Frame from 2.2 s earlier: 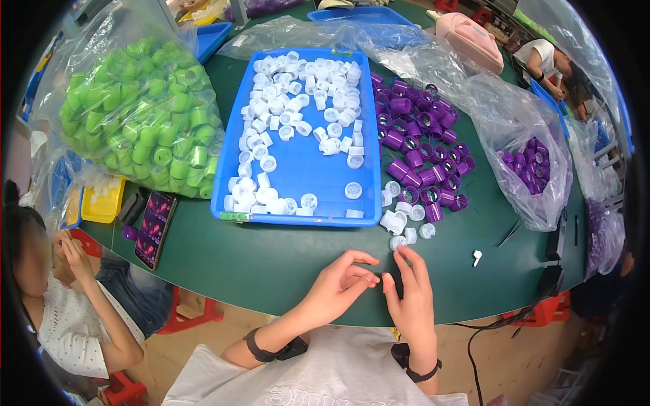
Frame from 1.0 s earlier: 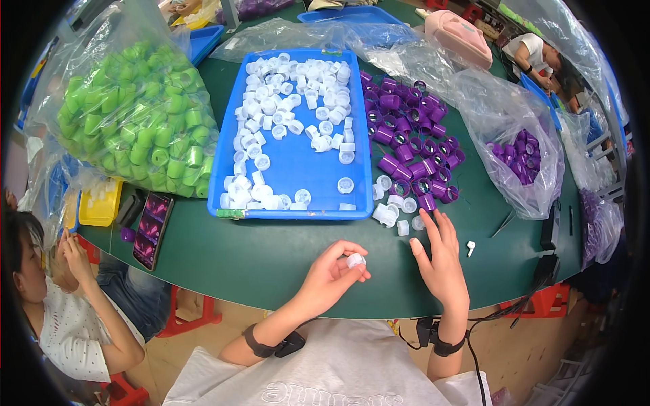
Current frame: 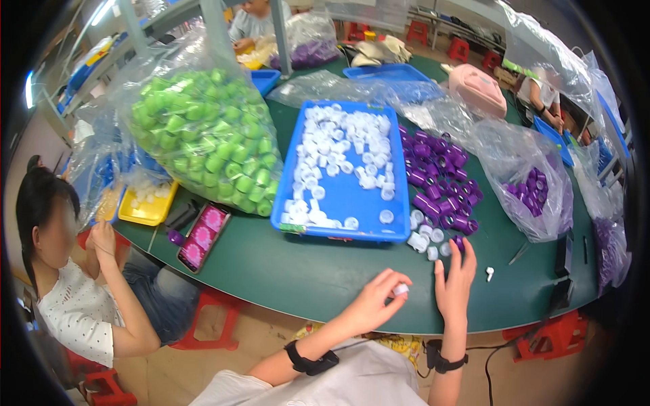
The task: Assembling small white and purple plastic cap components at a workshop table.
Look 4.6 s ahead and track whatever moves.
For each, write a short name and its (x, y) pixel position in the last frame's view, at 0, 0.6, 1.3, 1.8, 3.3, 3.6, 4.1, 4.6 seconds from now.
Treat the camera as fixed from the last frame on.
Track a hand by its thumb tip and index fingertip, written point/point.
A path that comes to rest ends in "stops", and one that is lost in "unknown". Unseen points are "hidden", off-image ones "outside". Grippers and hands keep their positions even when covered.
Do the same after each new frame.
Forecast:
white translucent plastic insert: (401, 290) (412, 290) (419, 292) hidden hidden (292, 271) (287, 264) (346, 295)
purple plastic cap with thin wires: (457, 243) (467, 259) (464, 266) (458, 267) (459, 266) (457, 267) (462, 269) (373, 310)
left hand: (405, 296)/(408, 284) (411, 297)/(417, 285) (414, 301)/(416, 291) (281, 269)/(285, 262) (299, 264)/(297, 263) (304, 263)/(301, 261) (303, 260)/(297, 258) (362, 297)/(367, 282)
right hand: (443, 263)/(455, 243) (461, 260)/(473, 258) (457, 262)/(468, 257) (452, 267)/(463, 258) (454, 266)/(466, 259) (450, 267)/(463, 260) (454, 268)/(466, 259) (369, 318)/(377, 300)

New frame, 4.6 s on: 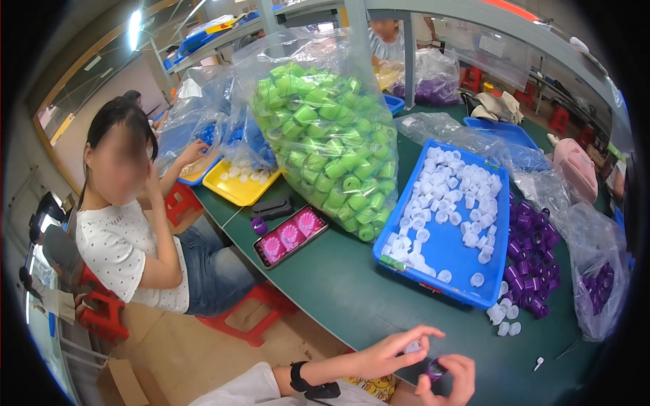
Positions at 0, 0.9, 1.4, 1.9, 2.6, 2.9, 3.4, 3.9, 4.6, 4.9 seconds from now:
white translucent plastic insert: (412, 347) (407, 344) (405, 352) (463, 368) (538, 315) (539, 312) (542, 300) (542, 290) (535, 296) (552, 299)
purple plastic cap with thin wires: (436, 370) hidden hidden hidden hidden hidden hidden hidden (575, 324) (573, 333)
left hand: (429, 355)/(439, 341) (426, 350)/(424, 349) (425, 360)/(420, 356) (489, 384)/(481, 373) (557, 331)/(551, 318) (557, 329)/(551, 321) (565, 314)/(552, 302) (568, 302)/(561, 297) (557, 294)/(550, 312) (558, 312)/(569, 282)
right hand: (425, 377)/(444, 362) (424, 366)/(441, 350) (422, 367)/(431, 362) (488, 384)/(493, 378) (562, 345)/(559, 344) (568, 327)/(564, 326) (568, 308)/(568, 299) (573, 311)/(577, 298) (553, 311)/(568, 303) (555, 314)/(573, 309)

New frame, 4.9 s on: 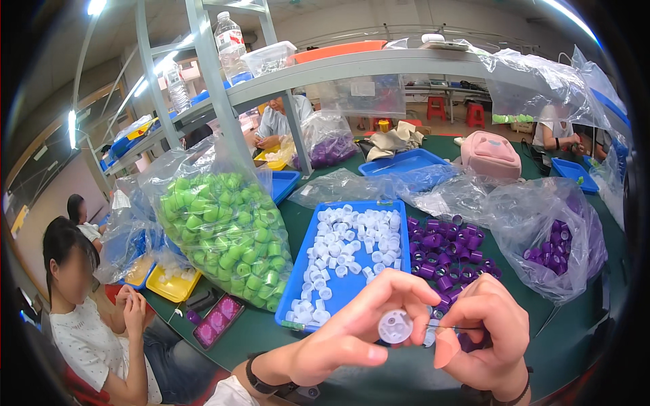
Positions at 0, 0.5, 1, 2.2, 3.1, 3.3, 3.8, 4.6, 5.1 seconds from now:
white translucent plastic insert: (395, 326) (412, 310) (410, 316) (425, 339) (428, 339) (432, 342) (431, 352) (432, 322) (430, 321)
purple plastic cap with thin wires: (471, 341) (477, 343) (470, 345) (470, 351) (468, 354) (468, 352) (470, 349) (471, 344) (451, 358)
left hand: (396, 339)/(430, 298) (411, 337)/(428, 293) (409, 344)/(414, 284) (415, 336)/(441, 320) (420, 349)/(438, 319) (424, 350)/(442, 326) (422, 354)/(443, 330) (425, 346)/(437, 307) (423, 339)/(433, 302)
right hand: (437, 330)/(449, 322) (439, 332)/(456, 323) (436, 337)/(453, 323) (420, 347)/(459, 333) (396, 374)/(455, 333) (401, 374)/(452, 331) (414, 370)/(452, 333) (449, 333)/(458, 322) (451, 327)/(456, 313)

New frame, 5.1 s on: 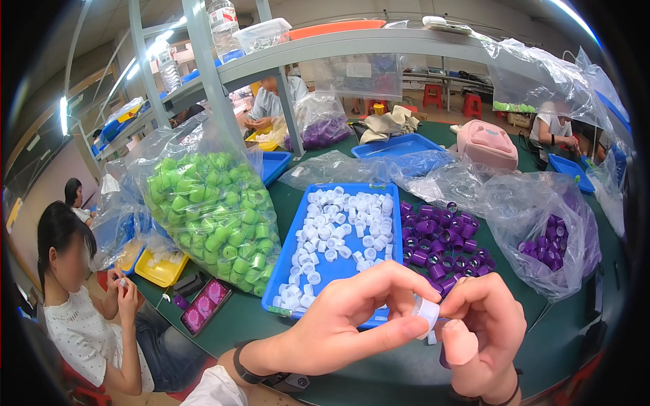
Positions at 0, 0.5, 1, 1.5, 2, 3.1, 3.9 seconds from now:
white translucent plastic insert: (426, 315) (423, 317) (419, 313) (395, 291) (383, 271) (423, 302) (420, 311)
purple plastic cap with thin wires: (447, 355) (464, 340) (460, 339) (429, 339) (450, 320) (467, 329) (466, 320)
left hand: (418, 335)/(429, 294) (420, 350)/(429, 292) (410, 301)/(411, 309) (382, 279)/(390, 292) (365, 257)/(378, 268) (420, 298)/(433, 279) (419, 292)/(429, 294)
right hand: (447, 322)/(454, 307) (442, 327)/(448, 317) (436, 324)/(440, 312) (404, 346)/(415, 297) (425, 311)/(428, 310) (436, 325)/(437, 327) (434, 312)/(432, 329)

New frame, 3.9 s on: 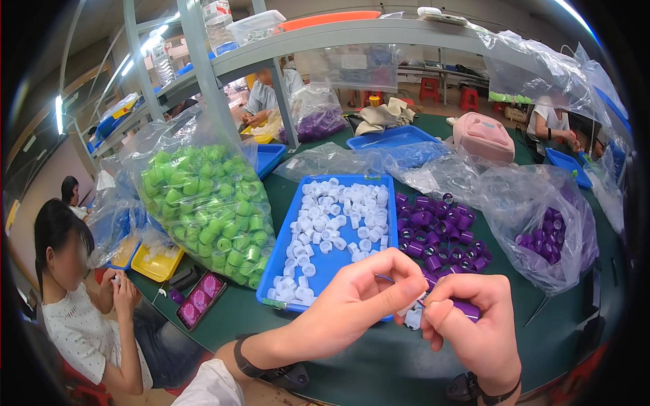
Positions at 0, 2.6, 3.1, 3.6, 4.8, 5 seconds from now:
white translucent plastic insert: (414, 301) (425, 300) (428, 299) (431, 301) (432, 314) (434, 318)
left hand: (413, 282)/(423, 285) (438, 302)/(435, 285) (434, 311)/(431, 292) (433, 317)/(435, 293) (415, 344)/(437, 294) (415, 346)/(440, 296)

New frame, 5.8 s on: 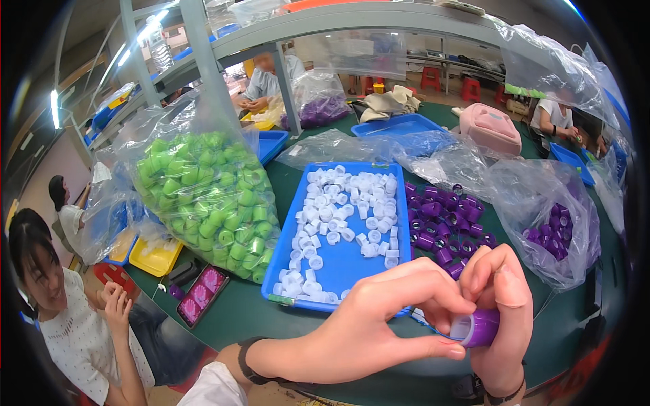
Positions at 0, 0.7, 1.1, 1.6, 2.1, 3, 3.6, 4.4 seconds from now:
white translucent plastic insert: (461, 329) (484, 306) (461, 330) hidden hidden (396, 387) (408, 399) (393, 398)
purple plastic cap with thin wires: (482, 328) (496, 309) (469, 338) (383, 396) (301, 385) (387, 392) (398, 400) (386, 397)
left hand: (448, 353)/(468, 312) (357, 401)/(334, 320) (238, 371)/(237, 363) (264, 359)/(266, 359) (207, 369)/(210, 372) (374, 388)/(399, 377) (388, 395)/(417, 388) (382, 386)/(402, 394)
right hand: (509, 265)/(479, 288) (513, 245)/(490, 272) (482, 280)/(457, 313) (383, 353)/(382, 389) (300, 360)/(304, 373) (387, 405)/(404, 386) outside/(414, 403) outside/(400, 397)

